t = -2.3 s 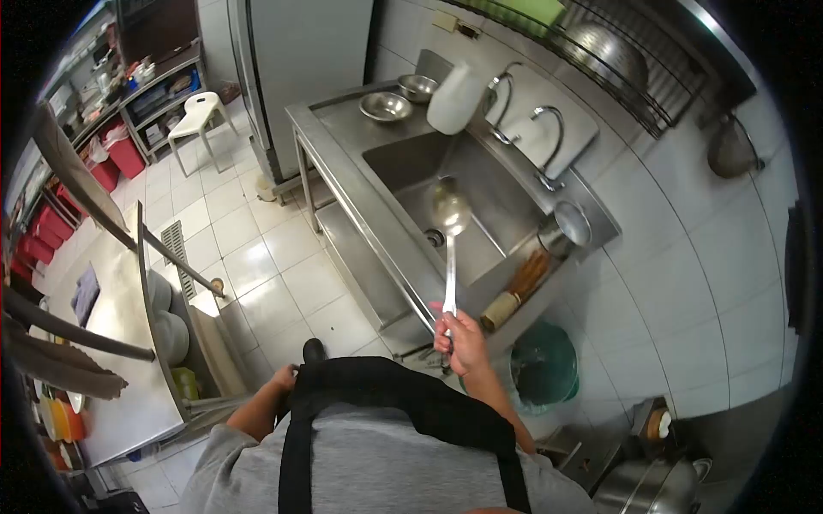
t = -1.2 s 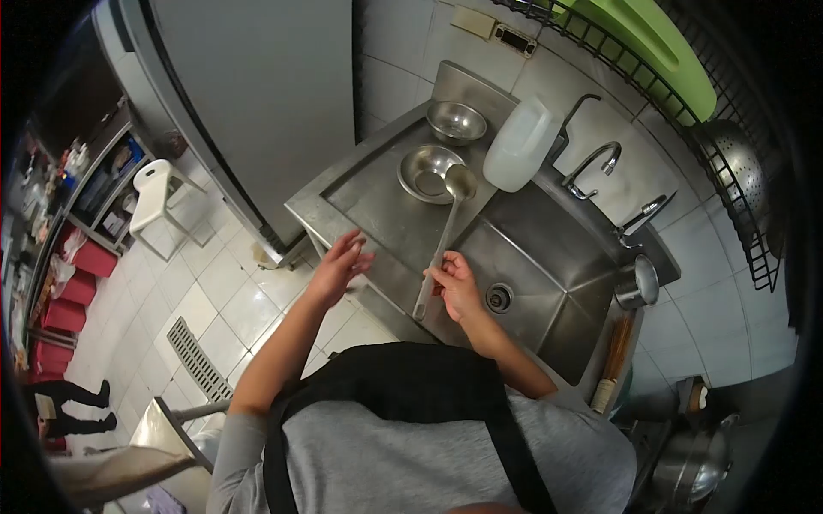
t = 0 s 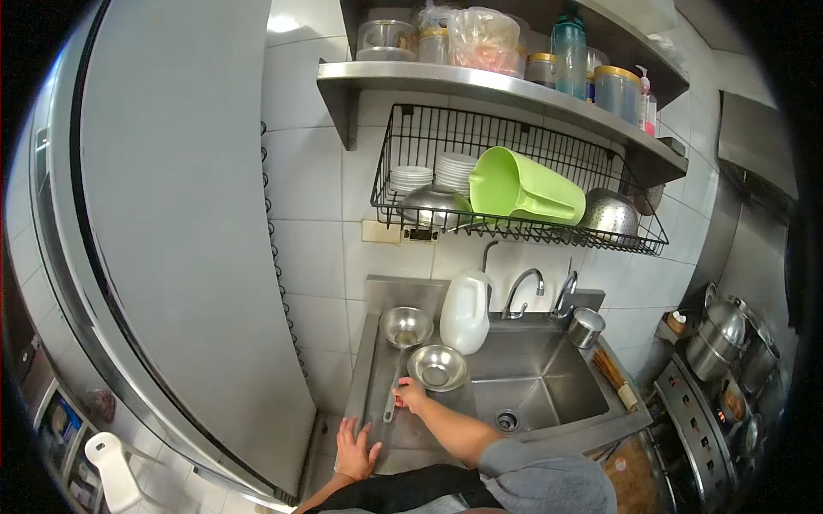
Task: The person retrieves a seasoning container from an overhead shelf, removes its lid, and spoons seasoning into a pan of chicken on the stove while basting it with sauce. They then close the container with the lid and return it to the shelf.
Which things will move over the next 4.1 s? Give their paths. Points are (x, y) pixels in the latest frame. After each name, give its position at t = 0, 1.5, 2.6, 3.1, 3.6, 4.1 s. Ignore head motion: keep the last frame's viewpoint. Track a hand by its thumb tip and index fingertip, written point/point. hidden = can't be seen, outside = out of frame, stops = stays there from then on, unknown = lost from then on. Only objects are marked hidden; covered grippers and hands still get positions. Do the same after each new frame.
clear plastic bag with pink contents: (485, 41) (485, 41) (485, 38) (500, 41) (514, 41) (528, 44)
left hand: (379, 446)/(370, 427) (369, 447)/(356, 441) (367, 435)/(353, 418) unknown
right hand: (392, 390)/(396, 382) (533, 470)/(533, 465) (456, 53)/(466, 56) (503, 58)/(507, 60) (469, 62)/(463, 60) (482, 51)/(484, 46)

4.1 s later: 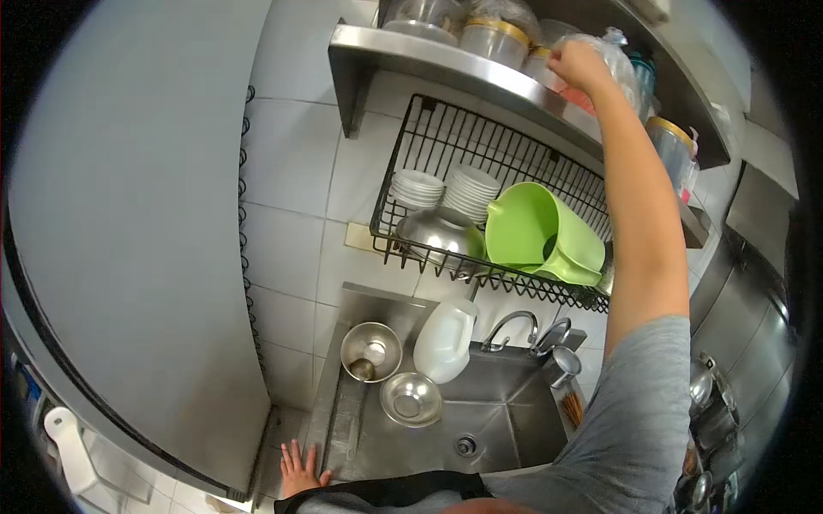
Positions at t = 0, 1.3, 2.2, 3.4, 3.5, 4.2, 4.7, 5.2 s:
translucent plastic seasoning container: (492, 45) hidden (494, 23) (474, 21) (450, 33) (374, 448) (434, 512) outside
yellow container lid: (498, 28) hidden hidden hidden hidden (441, 439) (474, 502) (566, 508)
left hand: (333, 473)/(312, 447) (318, 474)/(312, 459) (321, 476)/(310, 455) (329, 478)/(313, 453) (329, 479)/(313, 452) (341, 452)/(392, 426) (402, 507)/(438, 497) (532, 499)/(547, 492)
right hand: (550, 63)/(552, 58) (511, 25)/(520, 18) (503, 21)/(518, 6) outside outside outside/(468, 501) (500, 500)/(488, 496) outside/(574, 512)

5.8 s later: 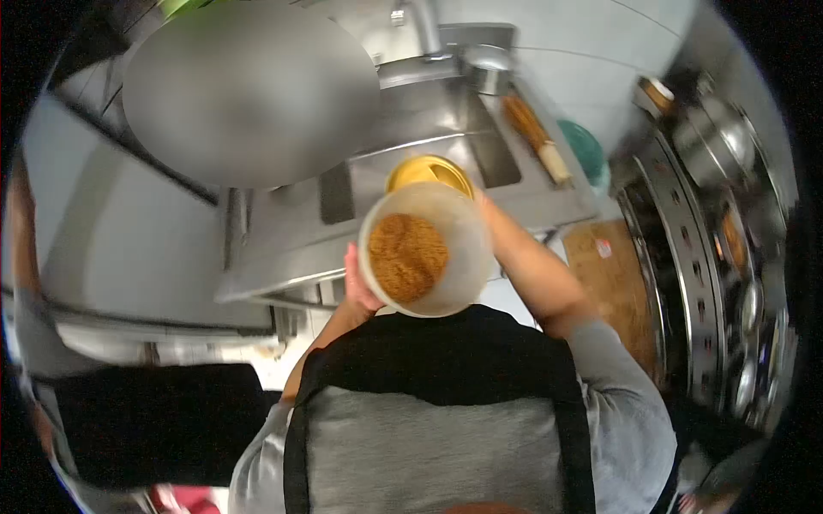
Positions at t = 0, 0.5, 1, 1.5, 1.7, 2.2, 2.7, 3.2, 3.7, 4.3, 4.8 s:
long metal serving spoon: (246, 209) (246, 209) (246, 189) (242, 184) (236, 181) (581, 255) (702, 345) (714, 233) (731, 229) (723, 222) (730, 218)
translucent plastic seasoning container: (426, 249) (318, 293) (209, 331) (185, 320) (176, 302) (348, 196) (650, 233) (689, 212) (703, 204) (700, 195) (705, 193)
yellow container lid: (430, 177) (301, 215) (216, 269) (205, 253) (206, 247) (411, 170) (617, 173) (700, 190) (708, 179) (698, 170) (706, 168)
left hand: (346, 244)/(394, 230) (257, 286)/(292, 264) (188, 312)/(210, 289) (174, 311)/(191, 290) (177, 280)/(196, 259) (324, 206)/(355, 186) (631, 194)/(647, 203) (677, 174)/(689, 190) (696, 172)/(695, 181) (693, 167)/(688, 174) (697, 164)/(695, 172)
right hand: (447, 152)/(418, 164) (299, 173)/(278, 196) (237, 204)/(241, 202) (236, 198)/(245, 182) (227, 187)/(238, 173) (591, 313)/(591, 293) (686, 370)/(692, 361) (728, 280)/(730, 258) (746, 259)/(744, 241) (740, 237)/(736, 228) (748, 234)/(744, 229)

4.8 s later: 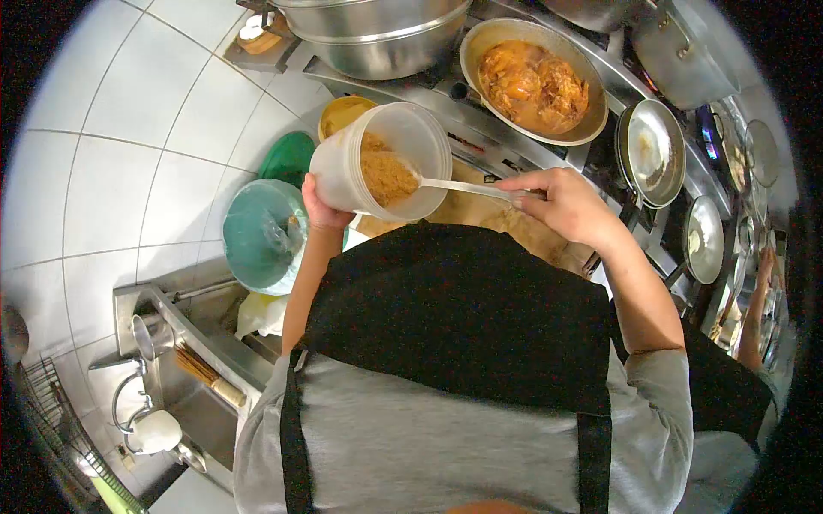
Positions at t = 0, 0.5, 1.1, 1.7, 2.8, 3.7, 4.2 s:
long metal serving spoon: (453, 185) (531, 135) (588, 116) (594, 126) (560, 34) (569, 118) (591, 126)
translucent plastic seasoning container: (382, 162) (402, 141) (373, 175) (361, 166) (323, 198) (344, 180) (334, 193)
yellow container lid: (345, 117) (353, 111) (318, 157) hidden hidden hidden hidden
left hand: (305, 175)/(336, 153) (326, 165)/(356, 144) (308, 217)/(331, 187) (299, 207)/(321, 183) (275, 246)/(294, 221) (286, 227)/(307, 202) (279, 244)/(299, 216)
right hand: (522, 204)/(506, 188) (611, 170)/(596, 158) (625, 122)/(618, 118) (629, 137)/(625, 134) (599, 41)/(585, 34) (615, 144)/(603, 132) (630, 141)/(622, 131)

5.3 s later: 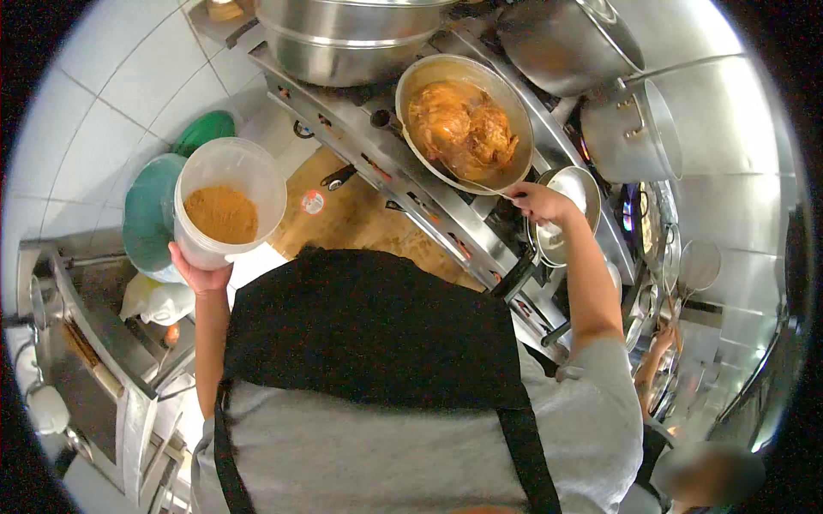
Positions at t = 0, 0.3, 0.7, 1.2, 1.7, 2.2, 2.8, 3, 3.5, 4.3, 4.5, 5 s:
long metal serving spoon: (477, 185) (497, 189) (508, 185) (495, 185) (557, 162) (497, 154) (484, 157) (527, 146) (544, 125) (357, 154) (346, 189) (342, 179)
translucent plastic seasoning container: (229, 200) (220, 193) (220, 175) (226, 169) (232, 164) (239, 158) (257, 149) (250, 154) (267, 156) (288, 165) (284, 161) (282, 171)
left hand: (169, 243)/(195, 216) (166, 231)/(189, 205) (164, 212)/(192, 182) unknown
right hand: (514, 202)/(507, 197) (521, 208)/(515, 203) (531, 201)/(530, 194) (532, 202)/(530, 204) (588, 195)/(585, 187) (525, 203)/(520, 180) (512, 190)/(505, 171) (540, 191)/(541, 173) (544, 184)/(544, 164) (426, 226)/(402, 185) (434, 246)/(394, 200) (435, 242)/(395, 198)

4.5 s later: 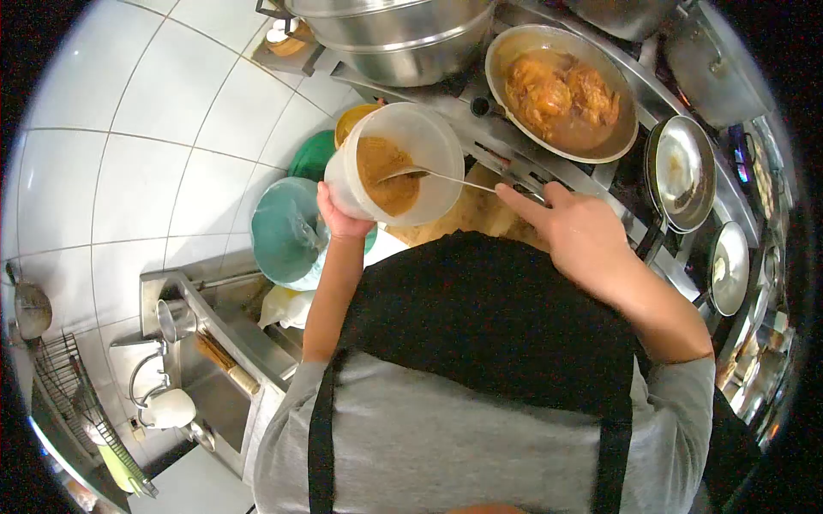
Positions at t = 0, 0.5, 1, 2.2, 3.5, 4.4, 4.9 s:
long metal serving spoon: (457, 180) (450, 171) (472, 182) (508, 151) (638, 158) (601, 55) (634, 92)
translucent plastic seasoning container: (396, 164) (396, 174) (406, 168) (427, 138) (380, 172) (344, 183) (342, 186)
yellow container lid: (355, 122) (361, 122) (362, 125) (378, 114) hidden hidden hidden
left hand: (315, 185)/(351, 156) (314, 185)/(347, 157) (326, 182)/(355, 160) (350, 158)/(383, 138) (320, 208)/(346, 187) (295, 228)/(317, 202) (295, 232)/(316, 205)
right hand: (553, 223)/(504, 183) (553, 219)/(504, 180) (551, 225)/(514, 189) (579, 181)/(562, 162) (676, 181)/(667, 172) (644, 78)/(621, 61) (658, 122)/(651, 111)

